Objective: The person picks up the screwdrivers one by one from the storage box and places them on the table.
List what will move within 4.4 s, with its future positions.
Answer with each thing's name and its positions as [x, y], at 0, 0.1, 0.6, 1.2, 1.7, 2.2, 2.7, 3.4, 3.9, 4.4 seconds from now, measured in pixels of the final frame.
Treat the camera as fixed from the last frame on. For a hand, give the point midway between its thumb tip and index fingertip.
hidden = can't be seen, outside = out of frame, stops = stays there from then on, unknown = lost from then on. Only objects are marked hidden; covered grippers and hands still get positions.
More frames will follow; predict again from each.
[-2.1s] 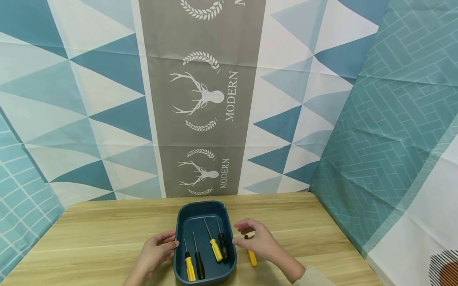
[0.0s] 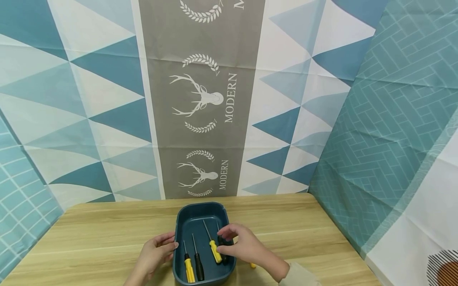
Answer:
right hand: [212, 245] [212, 245] [208, 247] [207, 249] [204, 251] [200, 254] [197, 257] [195, 256] [192, 257] [191, 259]

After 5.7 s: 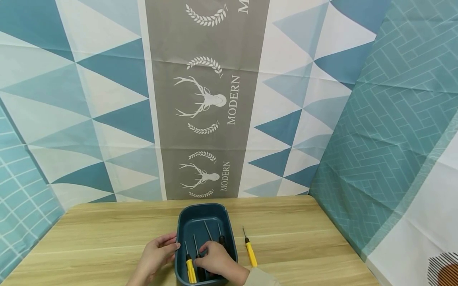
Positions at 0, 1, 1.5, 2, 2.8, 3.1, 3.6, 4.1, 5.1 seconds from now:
black-handled screwdriver: [199, 259] [198, 259] [198, 258] [197, 258] [198, 254] [199, 255] [201, 255] [200, 252] [202, 249]
right hand: [191, 262] [190, 264] [191, 266] [191, 268] [193, 261] [193, 262] [195, 263] [194, 260] [195, 254]

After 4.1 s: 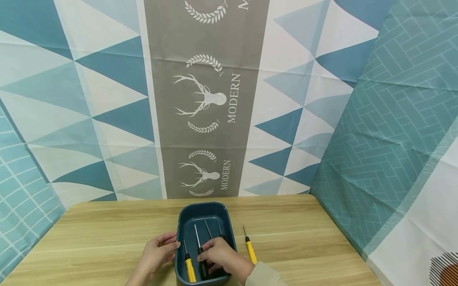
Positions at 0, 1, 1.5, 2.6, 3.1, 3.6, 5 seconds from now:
black-handled screwdriver: [200, 252] [202, 248] [205, 246] [210, 239] [212, 239] [215, 238] [223, 235]
right hand: [194, 259] [195, 253] [197, 250] [202, 244] [205, 243] [208, 241] [216, 238]

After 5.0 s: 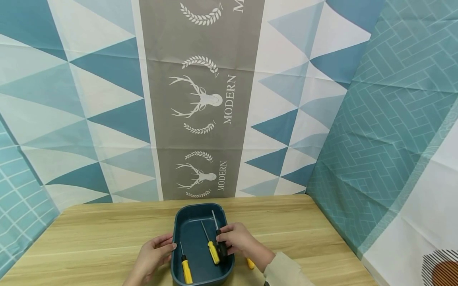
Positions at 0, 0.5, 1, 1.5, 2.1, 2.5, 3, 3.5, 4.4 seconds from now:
black-handled screwdriver: [219, 235] [223, 234] [228, 234] [232, 233] [237, 232] [239, 233] [243, 233] [246, 234] [251, 235]
right hand: [213, 239] [216, 238] [221, 236] [225, 235] [230, 233] [233, 234] [237, 235] [240, 235] [245, 236]

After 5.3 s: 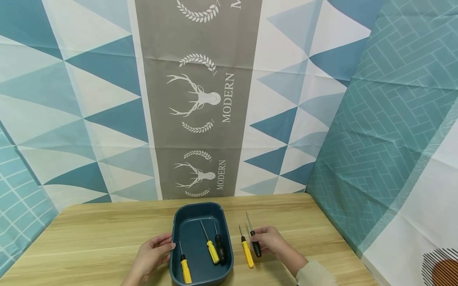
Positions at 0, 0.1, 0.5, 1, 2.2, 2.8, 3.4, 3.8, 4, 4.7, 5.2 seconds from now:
black-handled screwdriver: [254, 237] [255, 237] [257, 238] [259, 240] [256, 246] stops
right hand: [248, 239] [249, 239] [252, 240] [254, 243] [252, 249] stops

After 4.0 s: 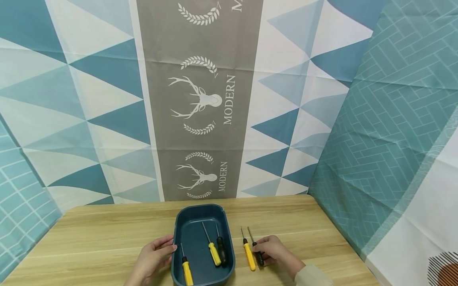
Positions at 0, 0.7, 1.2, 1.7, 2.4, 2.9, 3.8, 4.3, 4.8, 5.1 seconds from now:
right hand: [251, 250] [250, 250] [250, 250] [251, 250] [252, 250] [252, 251] [255, 251] [256, 249] [255, 243] [254, 241]

